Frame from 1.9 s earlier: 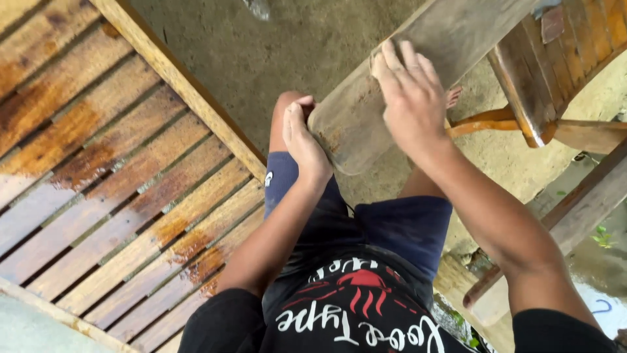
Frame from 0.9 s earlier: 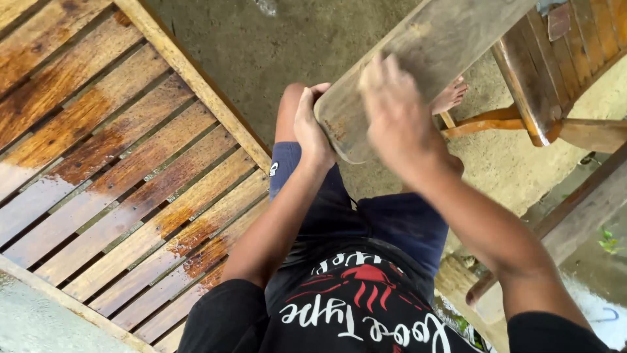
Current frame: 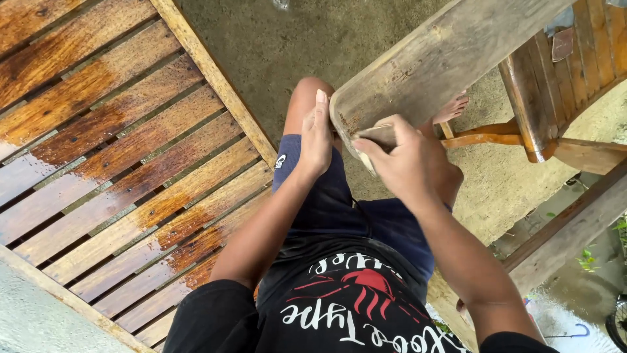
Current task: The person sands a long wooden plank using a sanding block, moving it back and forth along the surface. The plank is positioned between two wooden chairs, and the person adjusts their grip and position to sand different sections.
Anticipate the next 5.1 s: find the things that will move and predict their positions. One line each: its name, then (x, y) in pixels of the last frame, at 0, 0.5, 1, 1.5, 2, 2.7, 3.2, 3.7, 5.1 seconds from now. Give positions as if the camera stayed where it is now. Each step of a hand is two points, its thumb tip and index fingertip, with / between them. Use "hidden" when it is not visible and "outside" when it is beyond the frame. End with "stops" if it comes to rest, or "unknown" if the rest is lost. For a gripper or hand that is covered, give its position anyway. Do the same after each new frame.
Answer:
sandpaper-wrapped sanding block: (376, 145) (369, 128) (396, 110) (367, 130) (386, 115) (387, 108) (363, 115) (387, 93) (364, 116)
left hand: (315, 98)/(336, 111) (319, 97)/(344, 119) (321, 96)/(334, 130) (319, 99)/(343, 121) (318, 101)/(336, 129) (318, 97)/(351, 98) (320, 102)/(347, 113) (322, 96)/(328, 128) (324, 100)/(343, 119)
right hand: (356, 141)/(377, 131) (351, 126)/(377, 124) (363, 118)/(392, 121) (359, 125)/(389, 126) (354, 122)/(387, 126) (356, 105)/(390, 103) (349, 113)/(374, 108) (345, 103)/(379, 104) (344, 110)/(374, 108)

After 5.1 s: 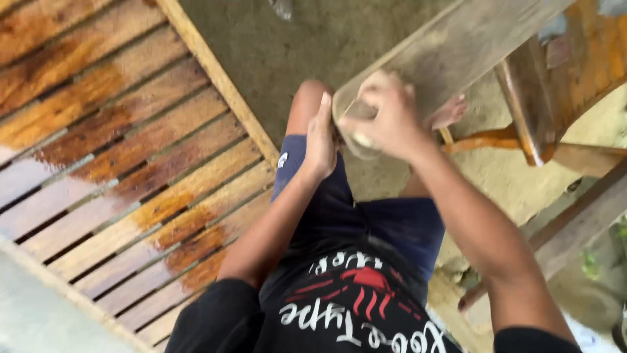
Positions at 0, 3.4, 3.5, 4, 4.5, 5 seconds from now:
sandpaper-wrapped sanding block: (362, 115) hidden (455, 115) (354, 115) (358, 110) (384, 96)
left hand: (323, 101)/(343, 119) (320, 103)/(330, 122) (318, 101)/(330, 120) (323, 84)/(340, 89) (326, 84)/(352, 86) (322, 85)/(349, 84)

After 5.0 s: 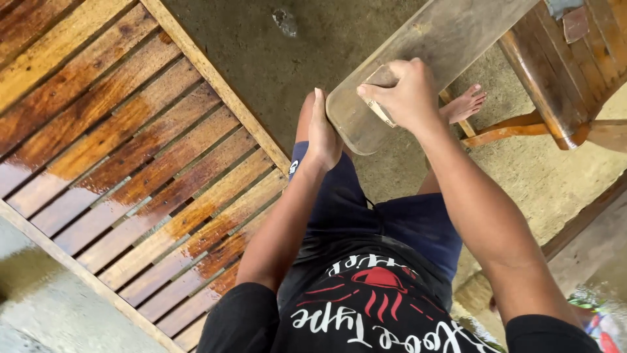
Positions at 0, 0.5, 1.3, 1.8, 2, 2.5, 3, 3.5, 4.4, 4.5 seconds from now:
sandpaper-wrapped sanding block: (382, 90) (376, 92) (370, 89) (427, 55) (401, 104) (394, 112) (395, 109) (452, 21) (448, 65) (437, 58)
left hand: (323, 81)/(351, 81) (310, 86)/(334, 87) (317, 90)/(351, 85) (311, 96)/(340, 91) (308, 93)/(340, 89) (308, 92)/(337, 87) (301, 136)/(296, 128) (300, 151)/(293, 136) (358, 63)/(362, 67) (366, 58)/(366, 63)
right hand: (346, 102)/(367, 106) (358, 88)/(375, 80) (356, 81)/(375, 78) (387, 59)/(404, 67) (373, 111)/(395, 115) (373, 125)/(393, 118) (380, 108)/(409, 100) (425, 41)/(428, 35) (430, 79)/(427, 60) (440, 64)/(440, 36)

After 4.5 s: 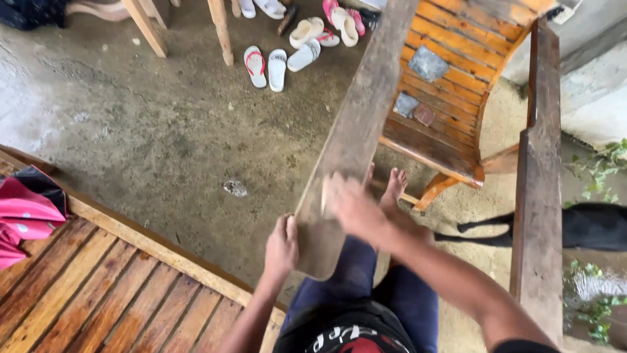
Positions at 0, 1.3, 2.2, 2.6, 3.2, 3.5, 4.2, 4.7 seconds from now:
sandpaper-wrapped sanding block: (333, 196) (331, 180) (335, 175) (320, 215) (323, 185) (330, 171) (324, 202) (328, 171)
right hand: (337, 198)/(326, 185) (334, 194)/(316, 179) (342, 188)/(323, 172) (325, 209)/(311, 200) (337, 191)/(311, 183) (342, 180)/(320, 162) (330, 206)/(312, 194) (335, 186)/(313, 163)

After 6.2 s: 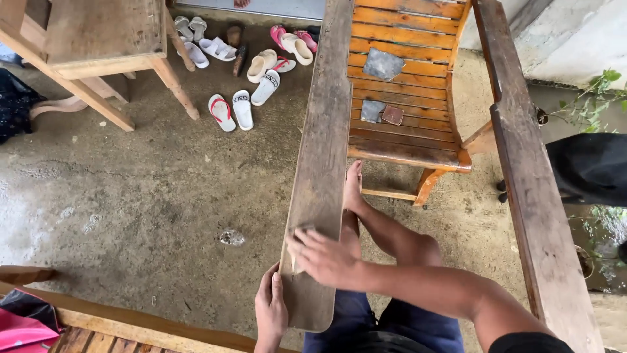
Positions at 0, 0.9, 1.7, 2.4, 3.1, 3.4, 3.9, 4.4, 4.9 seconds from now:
sandpaper-wrapped sanding block: (302, 249) (306, 238) (302, 231) (302, 265) (301, 225) (300, 221) (315, 236) (307, 289) (311, 233)
right hand: (305, 255)/(288, 236) (311, 250)/(290, 242) (310, 244)/(286, 232) (300, 265)/(290, 260) (302, 233)/(290, 223) (302, 231)/(297, 224) (318, 247)/(303, 240) (312, 263)/(297, 254) (320, 251)/(297, 230)

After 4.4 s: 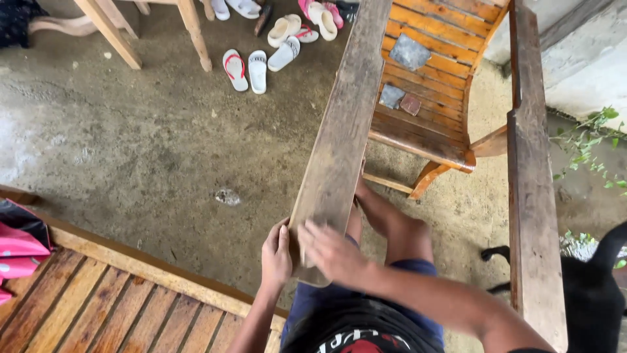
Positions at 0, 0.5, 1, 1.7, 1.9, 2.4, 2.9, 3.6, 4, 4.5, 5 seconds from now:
sandpaper-wrapped sanding block: (312, 245) (324, 193) (318, 244) (325, 215) (325, 215) (317, 249) (319, 241) (331, 207) (324, 231) (317, 223) (316, 236)
right hand: (320, 222)/(307, 212) (329, 212)/(312, 187) (322, 243)/(306, 228) (327, 228)/(313, 213) (322, 227)/(312, 212) (322, 248)/(307, 229) (314, 248)/(310, 219) (327, 220)/(322, 207) (329, 226)/(320, 218) (315, 227)/(308, 216) (315, 230)/(309, 226)

